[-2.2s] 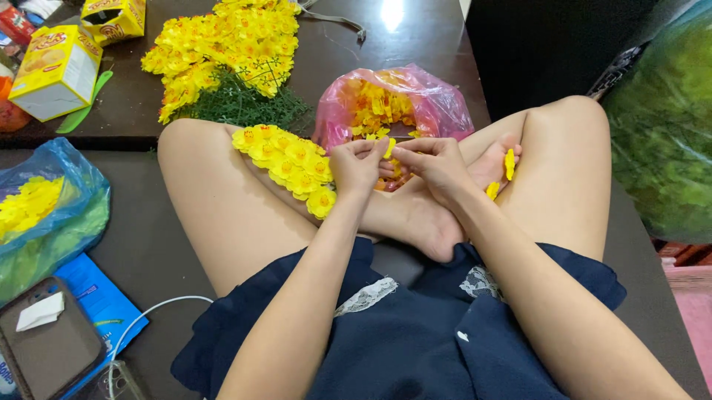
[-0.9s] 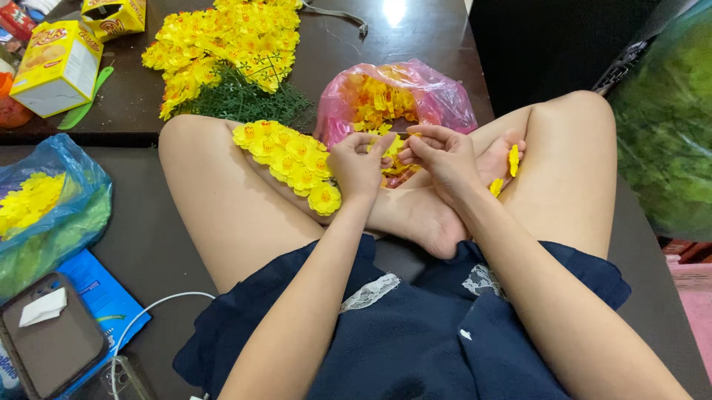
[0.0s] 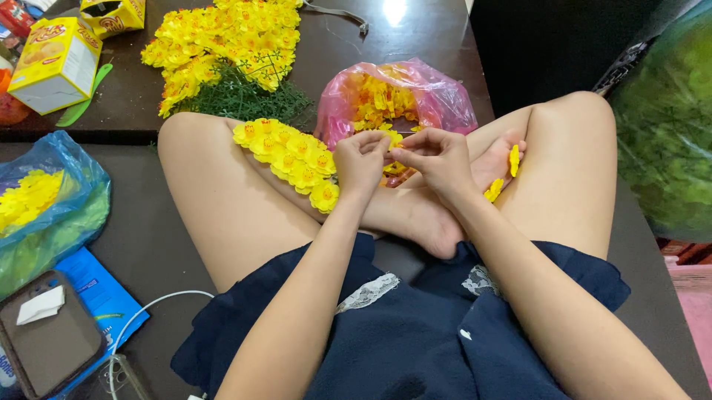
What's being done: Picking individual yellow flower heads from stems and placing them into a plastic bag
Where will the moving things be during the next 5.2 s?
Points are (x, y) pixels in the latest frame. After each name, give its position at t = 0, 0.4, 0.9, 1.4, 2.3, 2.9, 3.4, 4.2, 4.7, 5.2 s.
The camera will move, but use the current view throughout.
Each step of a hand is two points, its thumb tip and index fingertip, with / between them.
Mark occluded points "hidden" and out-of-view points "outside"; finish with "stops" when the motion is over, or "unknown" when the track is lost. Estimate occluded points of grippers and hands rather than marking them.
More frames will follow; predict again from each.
large yellow flower head: (514, 160) (514, 160) (514, 160) (514, 160) (461, 106) (396, 150) (391, 148) (405, 145) (391, 145) (397, 144)
small yellow flower piece: (393, 144) (395, 144) (400, 142) (412, 143) (415, 137) (417, 133) (418, 137) (431, 131) hidden hidden
left hand: (387, 138)/(385, 133) (392, 139)/(395, 131) (395, 141)/(401, 135) (403, 130)/(401, 122) (459, 102)/(457, 98) (387, 132)/(386, 152) (382, 128)/(385, 160) (405, 141)/(398, 140) (384, 138)/(383, 135) (391, 139)/(395, 135)
right hand: (389, 152)/(400, 138) (384, 151)/(397, 140) (387, 146)/(400, 138) (403, 152)/(400, 136) (386, 162)/(394, 146) (404, 141)/(411, 130) (398, 157)/(413, 131) (408, 143)/(429, 121) (393, 154)/(392, 136) (397, 151)/(404, 142)

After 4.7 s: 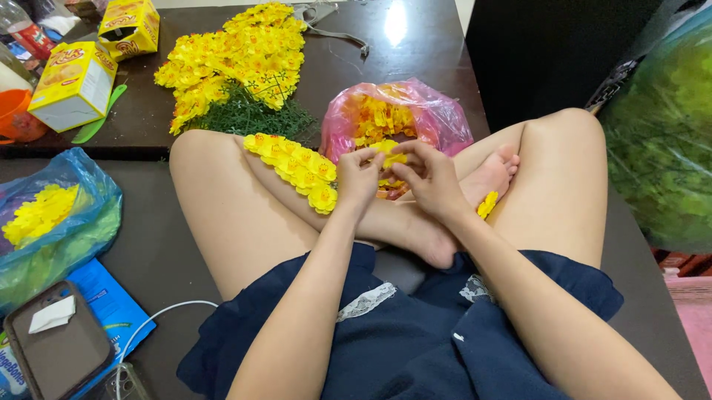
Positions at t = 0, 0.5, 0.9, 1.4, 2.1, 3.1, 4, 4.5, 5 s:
large yellow flower head: (389, 157) (394, 156) (394, 157) (400, 156) (400, 155) (422, 143) (414, 148) (424, 144) (406, 150)
left hand: (383, 151)/(382, 148) (389, 151)/(393, 148) (390, 153)/(394, 151) (396, 158)/(400, 158) (396, 165)/(403, 167) (389, 154)/(383, 140) (387, 158)/(386, 148) (372, 153)/(386, 147) (389, 153)/(391, 146)
right hand: (391, 165)/(389, 148) (394, 162)/(400, 154) (394, 160)/(401, 153) (403, 156)/(409, 155) (401, 159)/(408, 160) (414, 144)/(421, 127) (400, 165)/(418, 134) (411, 147)/(427, 129) (403, 154)/(411, 142)

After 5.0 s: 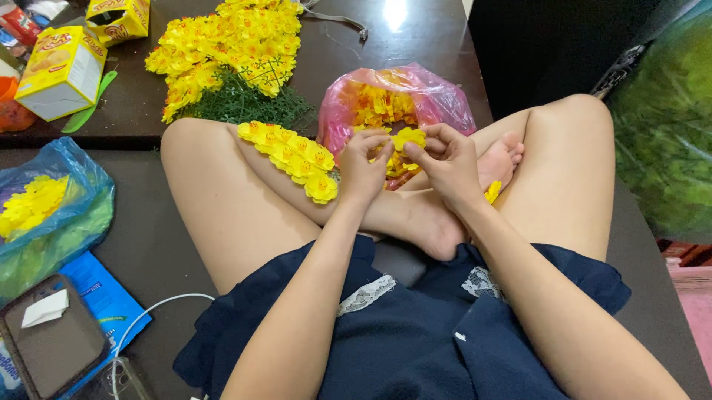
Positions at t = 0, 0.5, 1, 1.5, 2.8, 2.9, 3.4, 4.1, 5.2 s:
green plastic sprig with yellow flowers: (291, 154) (291, 154) (291, 154) (291, 154) (291, 154) (291, 154) (304, 138) (320, 124) (229, 116)
large yellow flower head: (408, 140) (395, 155) (396, 152) (402, 146) (403, 157) (403, 157) (414, 156) (412, 157) (407, 158)
left hand: (390, 142)/(392, 135) (387, 137)/(390, 135) (391, 138)/(394, 138) (396, 143)/(400, 139) (287, 160)/(264, 157) (285, 183)/(267, 193) (332, 177)/(310, 175) (323, 176)/(304, 150) (191, 156)/(192, 133)
right hand: (405, 143)/(414, 131) (388, 161)/(398, 145) (394, 154)/(402, 145) (396, 154)/(403, 151) (400, 158)/(405, 143) (403, 161)/(407, 147) (407, 152)/(410, 145) (404, 151)/(409, 148) (400, 155)/(405, 152)

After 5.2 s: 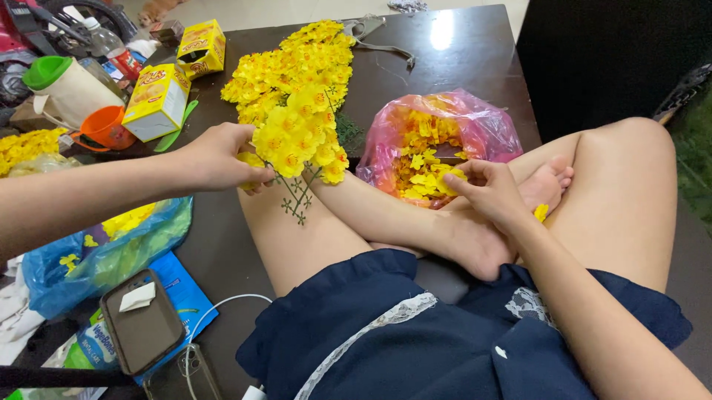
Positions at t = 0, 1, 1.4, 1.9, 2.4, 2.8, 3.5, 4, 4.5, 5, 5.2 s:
green plastic sprig with yellow flowers: (298, 142) (312, 144) (317, 145) (356, 152) (376, 164) (416, 152) (431, 156) (441, 157) (418, 148) (336, 138) (326, 167)
large yellow flower head: (452, 180) (453, 180) (456, 179) (467, 164) (443, 166) (431, 173) (437, 181) (434, 185) hidden hidden hidden
left hand: (268, 176)/(269, 156) (283, 177)/(283, 162) (283, 176)/(276, 159) (330, 181)/(327, 178) (376, 178)/(368, 174) (413, 177)/(409, 172) (419, 181)/(422, 173) (422, 183)/(428, 173) (423, 163)/(412, 160) (282, 143)/(292, 138) (272, 176)/(277, 187)
right hand: (444, 177)/(450, 174) (445, 177)/(451, 173) (447, 177)/(451, 170) (468, 161)/(471, 154) (447, 169)/(453, 160) (426, 180)/(438, 169) (434, 182)/(443, 171) (430, 182)/(442, 176) (417, 164)/(430, 154) (468, 166)/(471, 161) (461, 173)/(465, 166)

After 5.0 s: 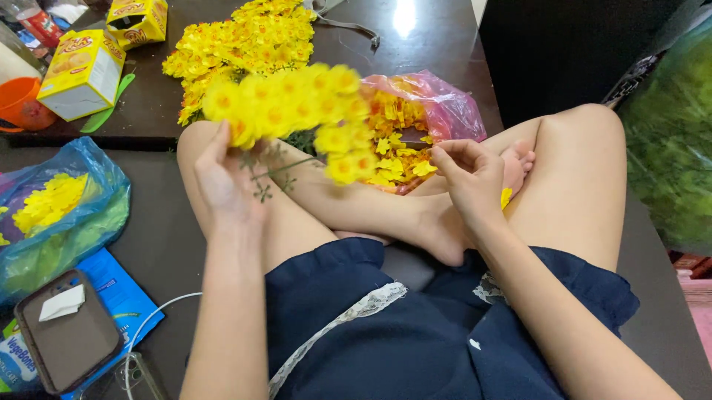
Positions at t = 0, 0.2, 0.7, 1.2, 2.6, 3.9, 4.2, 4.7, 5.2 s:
green plastic sprig with yellow flowers: (295, 117) (284, 151) (294, 148) stops
small yellow flower piece: hidden hidden hidden hidden (370, 134) (393, 143) (402, 147) (398, 144) (401, 150)
left hand: (229, 120)/(242, 115) (220, 160)/(228, 173) (396, 136)/(385, 136) (382, 143)/(384, 143) (368, 137)/(363, 130) (385, 137)/(371, 132) (396, 141)/(383, 135) (394, 147)/(373, 124) (402, 145)/(395, 138)
right hand: (436, 149)/(439, 144) (429, 157)/(433, 149) (415, 155)/(415, 155) (395, 161)/(389, 153) (421, 126)/(423, 123) (426, 137)/(420, 134) (410, 147)/(419, 134) (396, 151)/(405, 141) (411, 140)/(417, 131)

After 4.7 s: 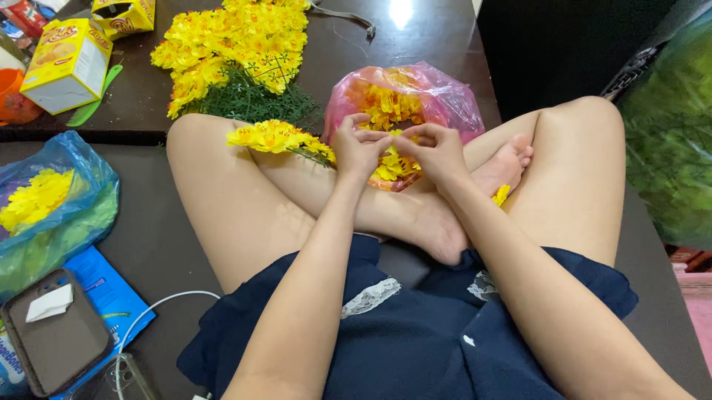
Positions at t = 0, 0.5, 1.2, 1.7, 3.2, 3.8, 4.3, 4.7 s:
large yellow flower head: (501, 194) (501, 194) (501, 194) (501, 194) (517, 189) (396, 136) (403, 149) (402, 146)
small yellow flower piece: (394, 137) (396, 142) (393, 134) (395, 134) (397, 152) (413, 144) (428, 138) (430, 137)
left hand: (390, 139)/(367, 116) (397, 137)/(390, 130) (389, 129)/(388, 121) (391, 126)/(395, 122) (518, 168)/(521, 160) (388, 133)/(391, 150) (402, 131)/(401, 152) (403, 151)/(390, 142)
right hand: (391, 143)/(400, 133) (406, 132)/(413, 123) (392, 141)/(397, 132) (389, 140)/(400, 133) (390, 159)/(393, 141) (430, 118)/(432, 119) (410, 147)/(426, 129) (409, 143)/(425, 129)

